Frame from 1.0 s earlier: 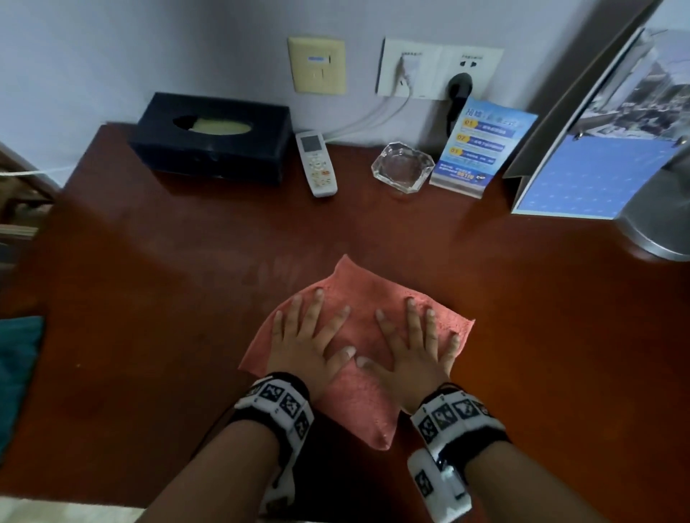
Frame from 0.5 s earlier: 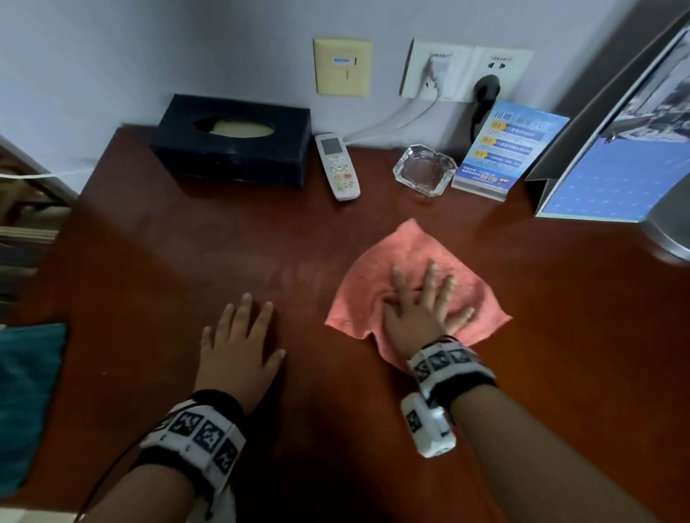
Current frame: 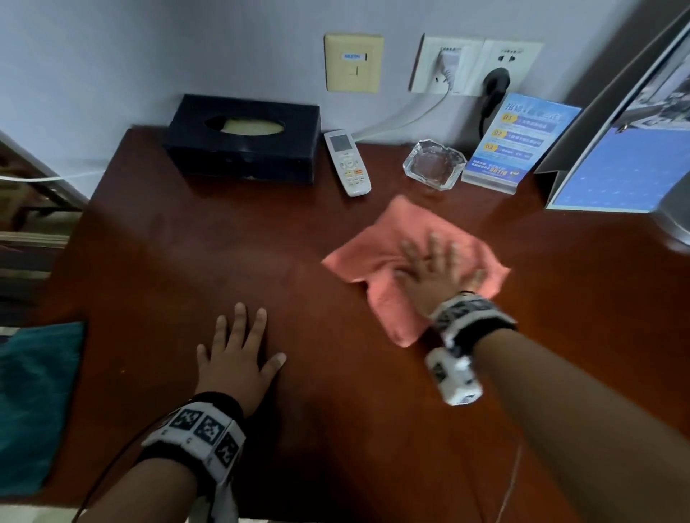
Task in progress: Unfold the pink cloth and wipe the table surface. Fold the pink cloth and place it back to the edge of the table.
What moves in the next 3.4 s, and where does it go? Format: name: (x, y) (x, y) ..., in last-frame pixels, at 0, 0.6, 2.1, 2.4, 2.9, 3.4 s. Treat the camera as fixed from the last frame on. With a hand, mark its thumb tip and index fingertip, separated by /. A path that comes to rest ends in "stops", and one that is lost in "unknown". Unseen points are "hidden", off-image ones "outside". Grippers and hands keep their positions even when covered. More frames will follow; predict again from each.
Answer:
pink cloth: (413, 266) (329, 370) outside outside (25, 208) (111, 241)
left hand: (283, 350)/(260, 306) (262, 349)/(262, 307) outside outside outside/(12, 256) (57, 248)/(70, 242)
right hand: (402, 270)/(409, 242) (289, 397)/(292, 363) outside outside (117, 177)/(79, 166) (131, 202)/(136, 160)

